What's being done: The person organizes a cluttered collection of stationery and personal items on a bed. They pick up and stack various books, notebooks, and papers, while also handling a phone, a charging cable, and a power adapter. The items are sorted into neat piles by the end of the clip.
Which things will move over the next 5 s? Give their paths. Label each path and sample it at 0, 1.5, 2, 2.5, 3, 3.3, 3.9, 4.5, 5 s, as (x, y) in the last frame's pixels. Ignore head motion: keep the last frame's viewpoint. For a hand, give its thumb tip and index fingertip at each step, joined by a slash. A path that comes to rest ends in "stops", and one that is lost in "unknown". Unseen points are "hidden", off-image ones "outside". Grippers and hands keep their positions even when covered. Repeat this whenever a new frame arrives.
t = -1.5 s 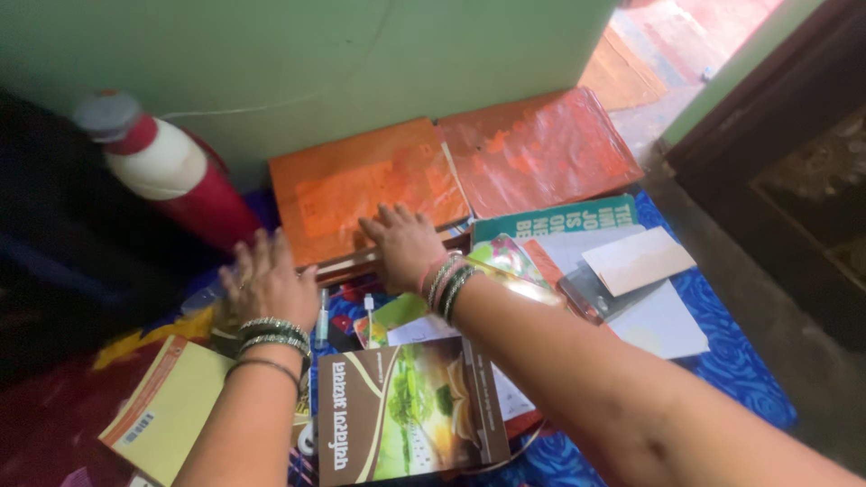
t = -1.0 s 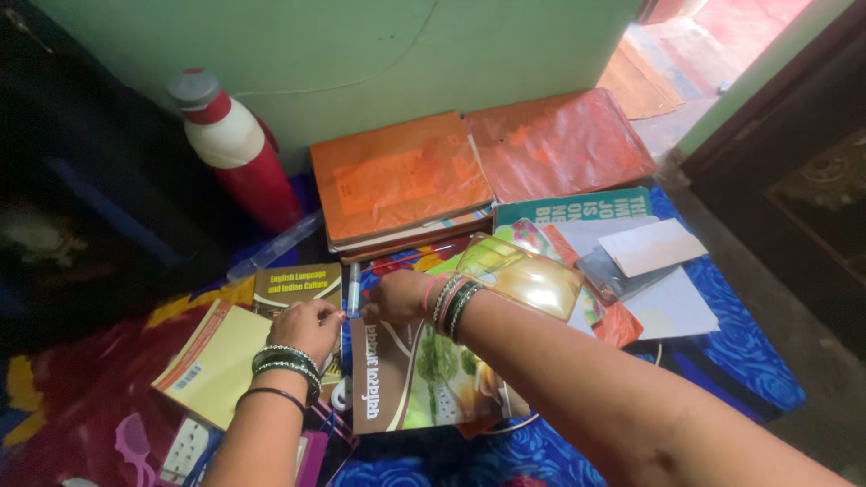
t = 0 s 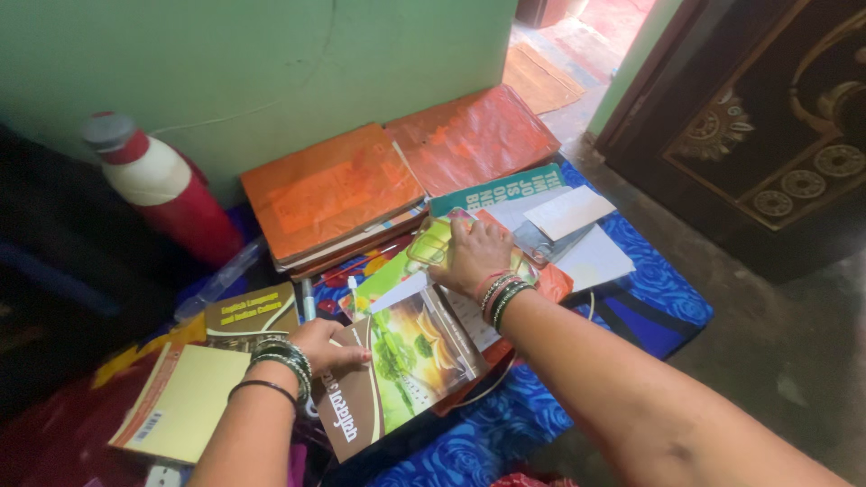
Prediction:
brown and green Hindi textbook: (395, 368) (168, 383) stops
shiny gold pencil box: (474, 254) (290, 320) stops
stack of handwritten papers and booklets: (430, 298) (413, 312) (400, 314) (390, 292) (399, 289) (406, 279) (358, 267) (367, 276) (391, 333)
left hand: (369, 354)/(351, 347) (380, 345)/(353, 304) (358, 316)/(309, 326) (341, 308)/(323, 316) (348, 304)/(331, 317) (346, 291)/(332, 297) (309, 289)/(303, 278) (315, 277)/(319, 272) (333, 329)/(344, 338)
right hand: (429, 273)/(456, 214) (430, 281)/(464, 244) (428, 274)/(457, 257) (417, 255)/(415, 256) (434, 267)/(431, 265) (438, 241)/(422, 232) (418, 241)/(396, 219) (418, 242)/(402, 227) (430, 263)/(444, 261)

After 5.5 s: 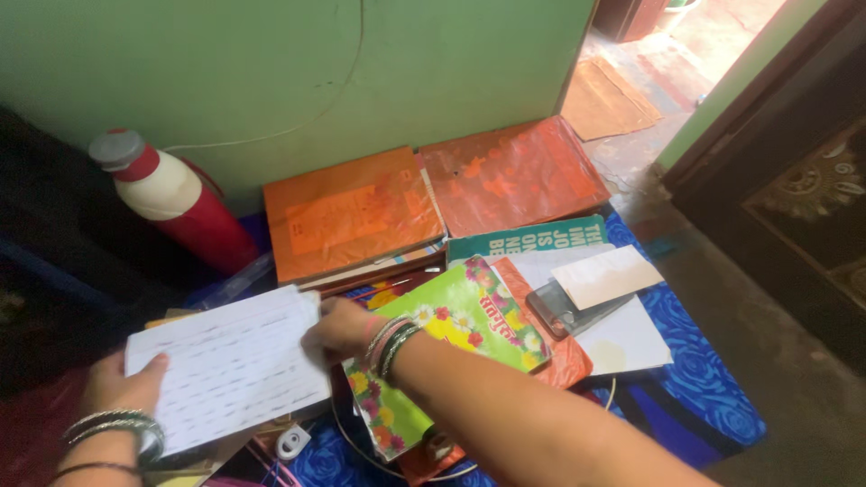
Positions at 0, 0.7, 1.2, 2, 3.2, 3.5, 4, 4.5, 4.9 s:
stack of handwritten papers and booklets: (227, 368) (211, 367) (188, 358) stops
green floral notebook: (444, 345) (444, 345) (430, 344) (398, 303) (366, 221) (361, 209) (355, 208) (365, 185) (364, 195)
left hand: (163, 363)/(150, 363) (153, 350)/(109, 335) (371, 335)/(332, 338) (304, 276)/(313, 276) (308, 250)/(277, 221) (299, 233)/(286, 210) (294, 227)/(289, 207) (380, 255)/(367, 199) (388, 261)/(367, 205)
right hand: (303, 344)/(304, 332) (344, 292)/(338, 283) (469, 289)/(495, 268) (462, 254)/(476, 275) (433, 190)/(430, 195) (430, 198)/(432, 198) (422, 208)/(442, 197) (415, 243)/(399, 201) (414, 255)/(397, 206)

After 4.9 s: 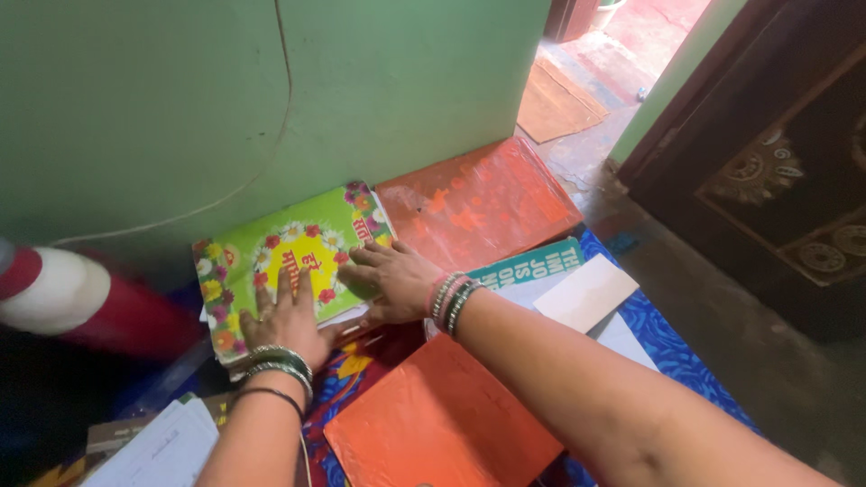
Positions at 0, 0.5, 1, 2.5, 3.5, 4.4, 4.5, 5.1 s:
green floral notebook: (298, 268) (289, 286) stops
bright orange covered notebook: (440, 419) (437, 418) (426, 421) (419, 287) (460, 225) (460, 218) (459, 212) (464, 211)
cream paper envelope: (586, 294) (586, 294) (586, 294) (586, 294) (586, 294) (586, 294) (586, 294) (601, 312)
left hand: (341, 326)/(307, 266) (381, 426)/(350, 383) (363, 423)/(342, 407) (339, 285)/(336, 270) (401, 258)/(382, 223) (468, 290)/(437, 244) (464, 302)/(436, 245) (508, 358)/(482, 323)
right hand: (369, 318)/(341, 265) (424, 406)/(401, 349) (417, 405)/(406, 360) (494, 213)/(482, 216) (526, 191)/(519, 156) (494, 276)/(465, 227) (492, 276)/(461, 227) (568, 344)/(523, 300)

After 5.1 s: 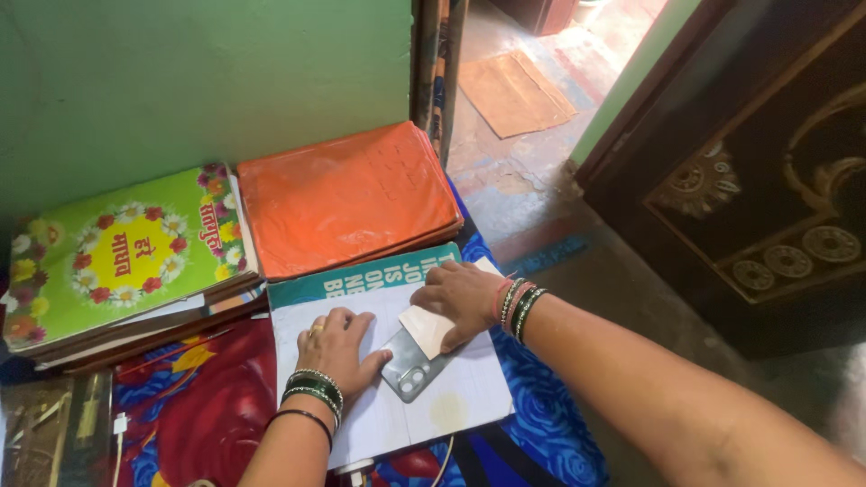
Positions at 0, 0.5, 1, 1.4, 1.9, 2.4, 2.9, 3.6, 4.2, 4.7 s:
dark grey smartphone: (417, 363) (413, 365) (225, 400) (174, 415) (157, 430) stops
cream paper envelope: (440, 321) (438, 327) (361, 411) (253, 429) (206, 414) stops
teal notebook with white sheet on top: (390, 358) (390, 358) (390, 358) (390, 358) (390, 358) (369, 363) (344, 344) (358, 336) (376, 337) (375, 382)
left hand: (388, 357)/(372, 319) (398, 393)/(376, 339) (230, 448)/(186, 396) (220, 437)/(159, 404) (322, 389)/(284, 345) (319, 383)/(278, 348) (266, 333)/(266, 330) (289, 342)/(276, 326) (306, 332)/(306, 331) (293, 374)/(309, 371)
right hand: (450, 351)/(416, 301) (441, 346)/(421, 293) (370, 358)/(371, 345) (301, 370)/(301, 353) (422, 338)/(463, 295) (465, 298)/(475, 280) (456, 290)/(476, 280) (452, 316)/(486, 299) (450, 304)/(463, 297) (463, 330)/(442, 319)

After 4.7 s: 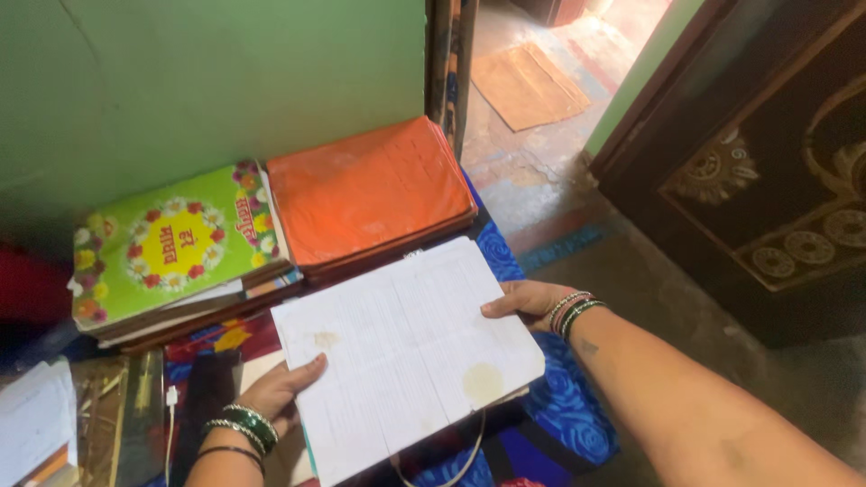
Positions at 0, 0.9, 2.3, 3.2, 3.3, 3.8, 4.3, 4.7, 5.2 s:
teal notebook with white sheet on top: (406, 358) (362, 185) (361, 182) (341, 219) stops
white charger with cable: (380, 431) (380, 431) (380, 431) (388, 464) (392, 456) (335, 371) (309, 279) (318, 237) (285, 369)
left hand: (324, 357)/(338, 354) (294, 238)/(262, 210) (372, 236)/(337, 201) (264, 418)/(244, 389) (267, 420)/(246, 389) (320, 391)/(309, 360) (251, 285)/(265, 282) (297, 362)/(297, 353) (274, 328)/(275, 333)
right hand: (486, 311)/(465, 302) (446, 194)/(456, 169) (379, 220)/(381, 179) outside/(343, 468) (400, 485)/(343, 461) (333, 387)/(343, 355) (301, 258)/(317, 268) (323, 250)/(325, 208) (310, 363)/(286, 332)

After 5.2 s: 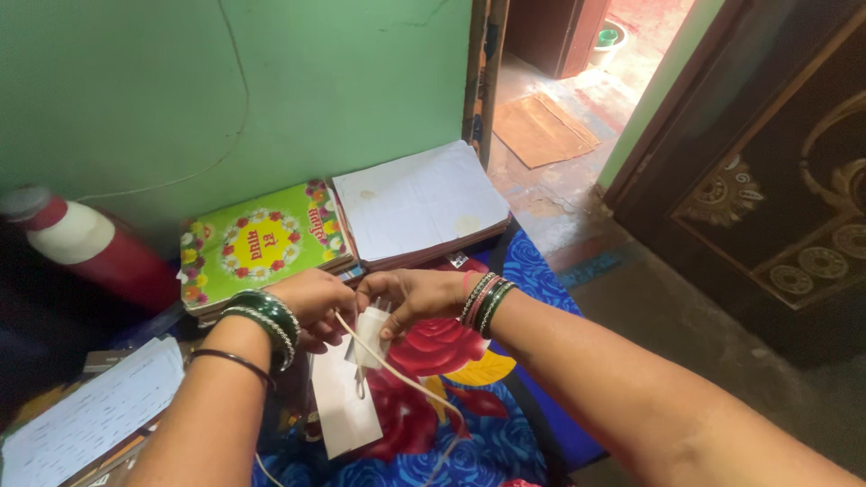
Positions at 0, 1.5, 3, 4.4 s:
white charger with cable: (369, 337) (304, 287) (248, 237) (304, 275)
left hand: (353, 308)/(353, 314) (303, 287)/(304, 278) (249, 242)/(229, 221) (299, 280)/(287, 262)
right hand: (385, 337)/(362, 312) (400, 294)/(393, 302) (345, 329)/(350, 325) (338, 305)/(339, 298)

